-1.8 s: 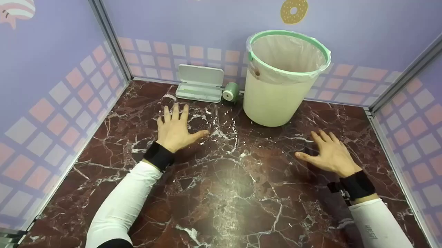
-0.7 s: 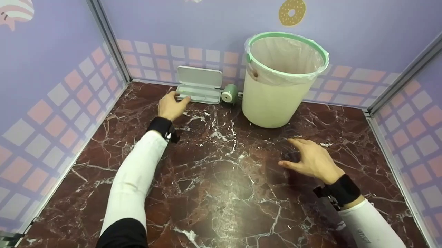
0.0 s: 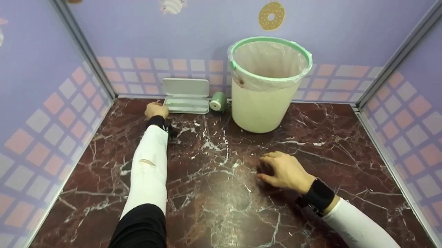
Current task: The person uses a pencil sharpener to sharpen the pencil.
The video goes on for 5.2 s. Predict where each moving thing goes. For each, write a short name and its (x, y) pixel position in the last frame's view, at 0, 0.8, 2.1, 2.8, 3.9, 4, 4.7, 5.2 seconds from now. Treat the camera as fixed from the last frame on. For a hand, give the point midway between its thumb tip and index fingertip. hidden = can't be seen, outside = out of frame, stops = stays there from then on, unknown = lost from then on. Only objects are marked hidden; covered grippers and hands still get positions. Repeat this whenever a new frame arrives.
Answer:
pale grey hinged pencil case: (186, 97) (182, 99) (180, 108) (186, 118) (201, 138) (203, 139) (211, 142) (214, 145)
green pencil: hidden (183, 108) (179, 117) (185, 126) (202, 146) (203, 147) (207, 151) (211, 156)
left hand: (161, 104) (159, 107) (158, 113) (162, 118) (175, 145) (177, 147) (183, 150) (185, 152)
right hand: (257, 164) (251, 171) (247, 168) (239, 167) (228, 149) (227, 147) (223, 153) (226, 154)

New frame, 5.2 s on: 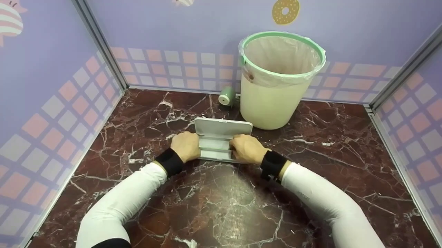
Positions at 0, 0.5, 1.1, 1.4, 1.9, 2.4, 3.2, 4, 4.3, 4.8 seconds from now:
pale grey hinged pencil case: (220, 139) (223, 142) (224, 151) stops
green pencil: (217, 149) (221, 153) (224, 159) (227, 159) (229, 160) (233, 156) (233, 153) (229, 155) (229, 156) hidden
left hand: (192, 144) (194, 143) (195, 152) (198, 154) (225, 155) (229, 155) (225, 151) (220, 154) (220, 155) unknown
right hand: (232, 149) (235, 152) (236, 162) (239, 162) (239, 162) (239, 158) (235, 152) (228, 103) (221, 98) unknown

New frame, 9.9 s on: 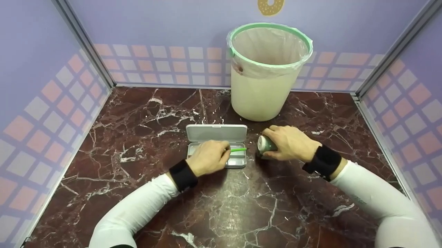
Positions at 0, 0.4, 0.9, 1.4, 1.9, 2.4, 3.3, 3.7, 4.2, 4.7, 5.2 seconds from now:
green pencil: (232, 150) (240, 149) (244, 149) (247, 150) (248, 150) (249, 149) (252, 149) stops
left hand: (225, 151) (234, 148) (237, 148) (240, 149) (241, 148) (242, 148) (242, 150) (241, 151) (245, 151) (245, 151) (249, 149)

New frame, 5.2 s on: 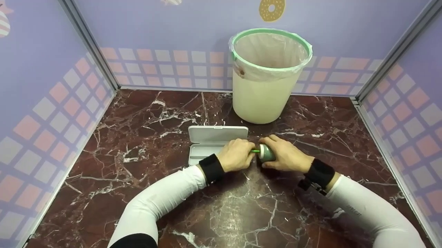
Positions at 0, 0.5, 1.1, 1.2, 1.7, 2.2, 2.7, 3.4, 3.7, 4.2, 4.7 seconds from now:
green pencil: (253, 151) (225, 148) (230, 148) stops
green hand-crank pencil sharpener: (267, 153) (271, 153) (277, 154) stops
left hand: (249, 151) (261, 146) (273, 152) stops
right hand: (259, 151) (270, 149) (281, 165) (281, 167) (288, 166) (289, 164) (293, 157) (288, 154) (288, 150) (287, 148) (289, 145)

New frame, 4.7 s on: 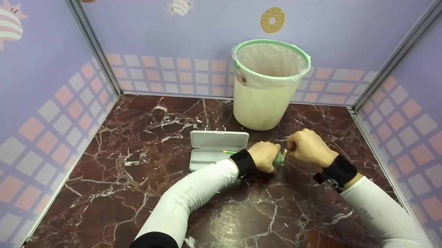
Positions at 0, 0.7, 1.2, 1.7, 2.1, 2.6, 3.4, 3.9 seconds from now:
right hand: (288, 151) (282, 161) (282, 167) (283, 171) (285, 172) (289, 166) (287, 154) (289, 151)

